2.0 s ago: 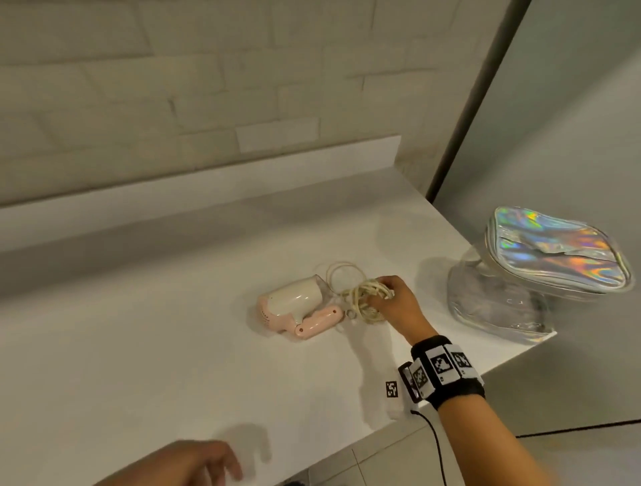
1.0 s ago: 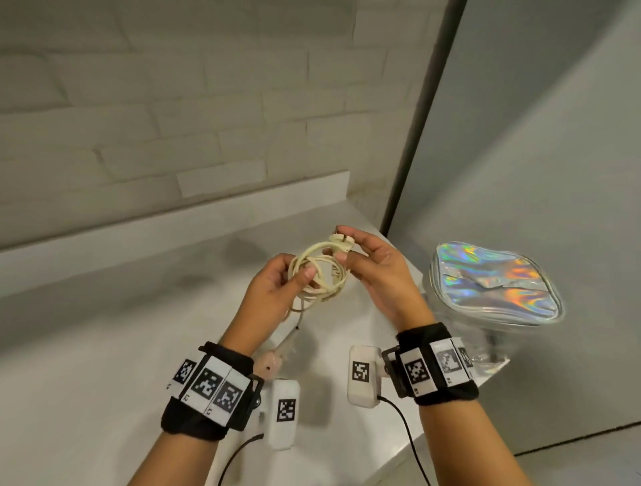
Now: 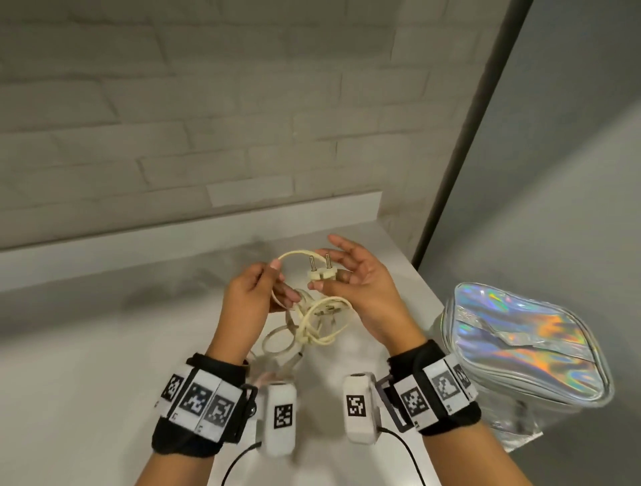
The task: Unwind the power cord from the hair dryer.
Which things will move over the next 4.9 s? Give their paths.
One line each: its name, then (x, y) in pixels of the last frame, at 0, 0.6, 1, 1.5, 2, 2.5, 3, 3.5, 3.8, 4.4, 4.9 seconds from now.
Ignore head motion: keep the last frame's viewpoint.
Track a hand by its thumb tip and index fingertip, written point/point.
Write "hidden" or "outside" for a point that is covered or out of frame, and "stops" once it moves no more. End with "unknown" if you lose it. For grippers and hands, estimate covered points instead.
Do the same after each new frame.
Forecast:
cream power cord with plug: (314, 309) (294, 318) (290, 308) (286, 316) (272, 298) (274, 320) (277, 311) (289, 326) (271, 317) (269, 310) (264, 307)
left hand: (275, 259)/(284, 278) (246, 264)/(256, 267) (245, 297)/(273, 279) (278, 272)/(299, 302) (286, 324)/(271, 298) (247, 244)/(258, 258) (230, 261)/(239, 241) (301, 313)/(293, 323) (261, 256)/(266, 269) (231, 257)/(240, 268) (232, 299)/(255, 284)
right hand: (315, 286)/(328, 235) (301, 290)/(310, 266) (320, 262)/(336, 246) (312, 269)/(304, 267) (287, 275)/(285, 257) (286, 307)/(298, 261) (325, 254)/(336, 243) (310, 254)/(325, 247) (284, 277)/(280, 267) (306, 280)/(295, 259) (329, 262)/(339, 256)

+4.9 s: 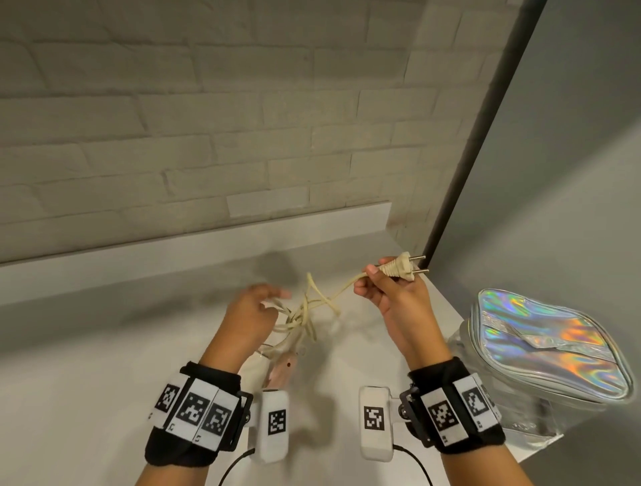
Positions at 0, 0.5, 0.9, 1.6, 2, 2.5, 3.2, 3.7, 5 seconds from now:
cream power cord with plug: (303, 314) (324, 323) (320, 315) (316, 322) (323, 319) (327, 317) (311, 318) (312, 301) (317, 298)
left hand: (267, 308)/(292, 292) (320, 333)/(331, 316) (318, 309)/(332, 290) (309, 298)/(319, 293) (321, 289)/(320, 290) (316, 317)/(311, 326) (297, 280)/(297, 258) (299, 278)/(307, 273) (328, 289)/(298, 263)
right hand: (370, 269)/(377, 264) (361, 268)/(371, 261) (326, 298)/(339, 282) (317, 306)/(318, 296) (324, 288)/(327, 299) (347, 269)/(342, 295) (350, 272)/(349, 276) (313, 303)/(317, 293) (335, 268)/(319, 283)

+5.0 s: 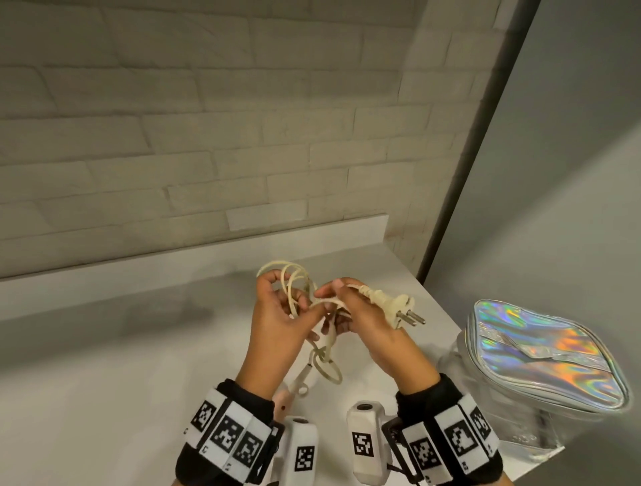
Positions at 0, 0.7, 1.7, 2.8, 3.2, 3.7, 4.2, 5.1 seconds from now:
cream power cord with plug: (316, 310) (290, 309) (299, 320) (275, 309) (281, 354) (312, 365) (300, 338) (275, 376)
left hand: (326, 301)/(297, 275) (256, 284)/(267, 286) (252, 274)/(259, 304) (221, 271)/(233, 272) (239, 297)/(251, 317) (316, 349)/(327, 348) (233, 300)/(237, 297) (174, 278)/(180, 280)
right hand: (333, 280)/(317, 295) (335, 324)/(323, 297) (348, 321)/(350, 296) (361, 334)/(367, 312) (343, 344)/(350, 324) (326, 338)/(339, 321) (353, 327)/(353, 301) (388, 345)/(370, 331)

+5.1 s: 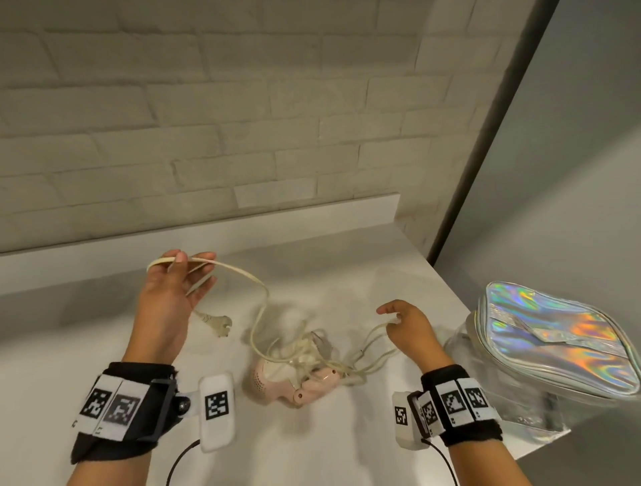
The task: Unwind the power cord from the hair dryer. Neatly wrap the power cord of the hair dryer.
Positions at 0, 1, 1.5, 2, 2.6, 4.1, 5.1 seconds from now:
pink and white hair dryer: (293, 372) (293, 372) (293, 372) (293, 372) (295, 355) (326, 416) (330, 379)
cream power cord with plug: (280, 351) (301, 326) (283, 271) (317, 289) (351, 276) (360, 297) (344, 305)
left hand: (180, 252)/(186, 254) (286, 306)/(285, 279) (166, 300)/(176, 297) (181, 292)/(183, 283) (395, 340)/(374, 371) (325, 302)/(295, 321) (344, 274)/(353, 308)
right hand: (395, 325)/(377, 311) (345, 348)/(338, 356) (410, 296)/(396, 296) (390, 273)/(386, 263) (417, 234)/(419, 211) (364, 281)/(372, 286) (355, 290)/(348, 287)

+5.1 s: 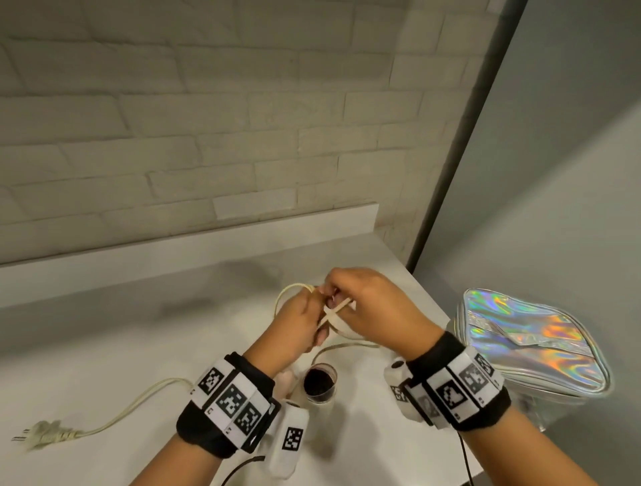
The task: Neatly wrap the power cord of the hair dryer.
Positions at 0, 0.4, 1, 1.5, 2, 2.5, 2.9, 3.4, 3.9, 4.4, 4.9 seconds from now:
pink and white hair dryer: (314, 393) (314, 414) (299, 405) (306, 387) (306, 407) (302, 403) (306, 395) (318, 389) (310, 405) (310, 406) (319, 388)
cream power cord with plug: (327, 317) (331, 296) (307, 280) (284, 340) (325, 290) (283, 261) (297, 338) (315, 299) (316, 299) (290, 317) (311, 305)
left hand: (325, 285)/(336, 319) (320, 295)/(298, 330) (267, 287)/(250, 323) (273, 262)/(280, 301) (315, 300)/(315, 339) (270, 281)/(259, 320) (267, 265)/(272, 305) (317, 268)/(329, 311) (335, 305)/(301, 330) (301, 281)/(290, 322) (318, 272)/(341, 295)
right hand: (337, 300)/(330, 298) (350, 281)/(349, 277) (385, 273)/(390, 285) (305, 345)/(301, 341) (355, 258)/(372, 259) (362, 268)/(362, 260) (332, 343)/(329, 343) (316, 299)/(333, 296) (365, 256)/(361, 255) (310, 343)/(308, 344) (324, 285)/(344, 286)

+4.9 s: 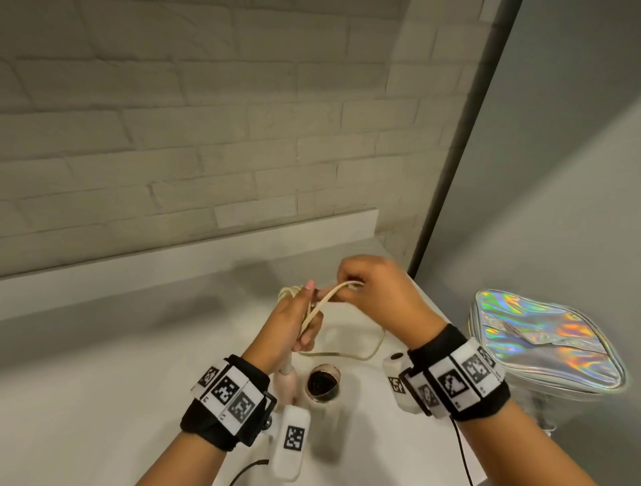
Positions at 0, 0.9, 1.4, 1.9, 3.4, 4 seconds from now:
pink and white hair dryer: (319, 394) (318, 401) (315, 395) (320, 429) (320, 421) (318, 420)
cream power cord with plug: (311, 312) (285, 311) (282, 301) (318, 315) (324, 314) (329, 318)
left hand: (317, 278)/(341, 301) (278, 275)/(311, 269) (320, 289)/(324, 321) (313, 316)/(286, 341) (308, 287)/(306, 318) (318, 296)/(327, 307)
right hand: (323, 291)/(343, 291) (320, 331)/(310, 327) (329, 316)/(329, 304) (322, 330)/(305, 295) (346, 326)/(347, 330) (350, 286)/(342, 292)

